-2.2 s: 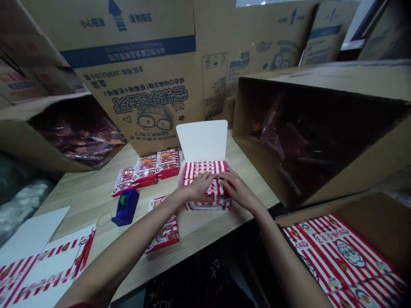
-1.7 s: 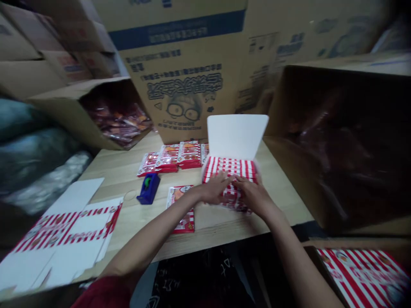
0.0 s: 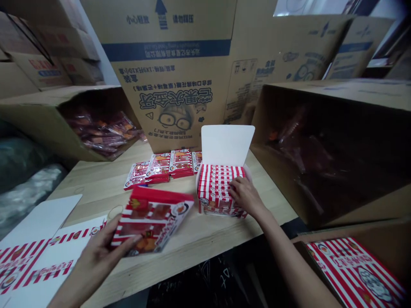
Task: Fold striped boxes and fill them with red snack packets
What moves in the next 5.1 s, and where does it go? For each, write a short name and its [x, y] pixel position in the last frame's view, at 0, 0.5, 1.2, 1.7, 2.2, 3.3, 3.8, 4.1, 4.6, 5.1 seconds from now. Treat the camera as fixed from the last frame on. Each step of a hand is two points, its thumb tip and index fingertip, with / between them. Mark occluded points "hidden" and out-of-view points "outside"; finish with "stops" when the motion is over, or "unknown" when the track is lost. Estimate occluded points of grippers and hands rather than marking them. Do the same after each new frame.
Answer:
red-and-white striped display box: [222, 189] [222, 193] [222, 193] [222, 196] [226, 195] [223, 192] [222, 191] [207, 213] [192, 224] [193, 223]
bunch of red snack packets: [153, 221] [235, 162] [229, 177] [231, 181] [225, 178] hidden hidden hidden hidden hidden
left hand: [141, 233]/[140, 218] [223, 168]/[222, 162] [218, 176]/[222, 177] [222, 184]/[226, 182] [223, 193]/[216, 172] [223, 173]/[218, 162] [221, 177]/[217, 166] [203, 208]/[200, 192] [156, 205]/[163, 196] unknown
right hand: [231, 186]/[230, 187] [230, 195]/[229, 191] [243, 205]/[233, 205] [242, 205]/[235, 208] [224, 186]/[225, 175] [223, 187]/[225, 175] [215, 180]/[224, 170] [201, 208]/[203, 191] [165, 229]/[166, 210] [162, 212]/[158, 203]

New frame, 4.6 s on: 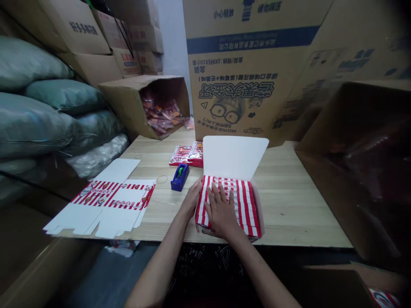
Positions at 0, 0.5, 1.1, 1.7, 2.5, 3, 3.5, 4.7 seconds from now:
right hand: [205, 201]/[207, 188] [205, 187]/[200, 180] [201, 187]/[198, 178] [201, 194]/[196, 183] [244, 192]/[238, 180] [245, 188]/[240, 180] [244, 185]/[244, 171] [244, 175]/[234, 178]

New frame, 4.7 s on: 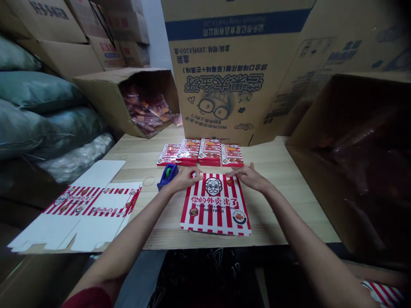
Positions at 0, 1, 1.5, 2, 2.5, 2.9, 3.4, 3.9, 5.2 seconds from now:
red-and-white striped display box: [215, 204] [209, 198] [208, 212] [202, 219] [201, 213] [197, 220] [199, 231] [194, 244] [201, 225]
left hand: [202, 178]/[200, 178] [182, 180]/[185, 183] [173, 200]/[174, 200] [180, 195]/[175, 184] [178, 186]/[178, 168] [171, 196]/[177, 182] [195, 230]/[192, 182] [174, 238]/[183, 236] [166, 212]/[176, 203]
right hand: [234, 176]/[224, 178] [263, 201]/[257, 190] [235, 204]/[241, 191] [220, 194]/[222, 185] [223, 188]/[225, 170] [224, 198]/[219, 180] [219, 220]/[209, 185] [226, 238]/[226, 249] [225, 208]/[225, 215]

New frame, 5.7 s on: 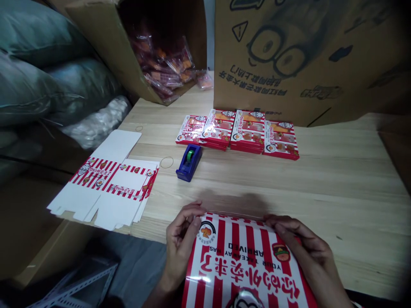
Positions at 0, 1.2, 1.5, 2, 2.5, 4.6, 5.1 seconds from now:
red-and-white striped display box: [245, 269] [243, 279] [244, 284] [242, 290] [241, 277] [228, 230] [227, 231]
left hand: [197, 217]/[204, 215] [205, 204]/[203, 204] [208, 210]/[206, 203] [218, 216]/[214, 204] [217, 209]/[213, 201] [181, 162]/[179, 159] [183, 167]/[183, 167]
right hand: [277, 224]/[271, 223] [289, 221]/[277, 215] [283, 218]/[268, 211] [286, 223]/[270, 216] [277, 213]/[267, 209] [250, 196]/[241, 193] [249, 196]/[241, 191]

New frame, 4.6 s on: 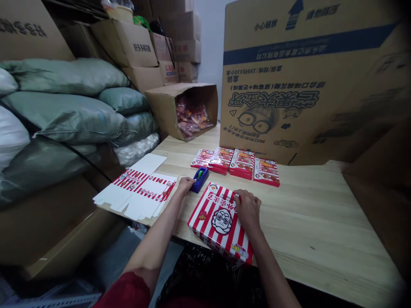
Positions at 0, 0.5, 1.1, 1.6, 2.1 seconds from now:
left hand: [196, 174]/[194, 173] [196, 178]/[196, 179] [192, 181]/[190, 184] [233, 183]/[248, 180] [230, 188]/[245, 192]

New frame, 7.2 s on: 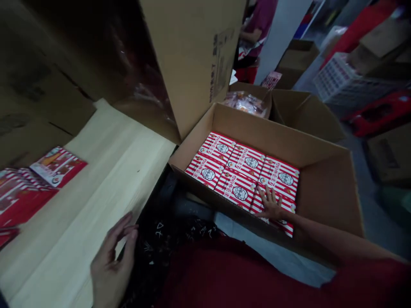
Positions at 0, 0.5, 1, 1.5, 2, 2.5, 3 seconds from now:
left hand: [137, 231]/[129, 216] [92, 296]/[96, 275] outside outside unknown

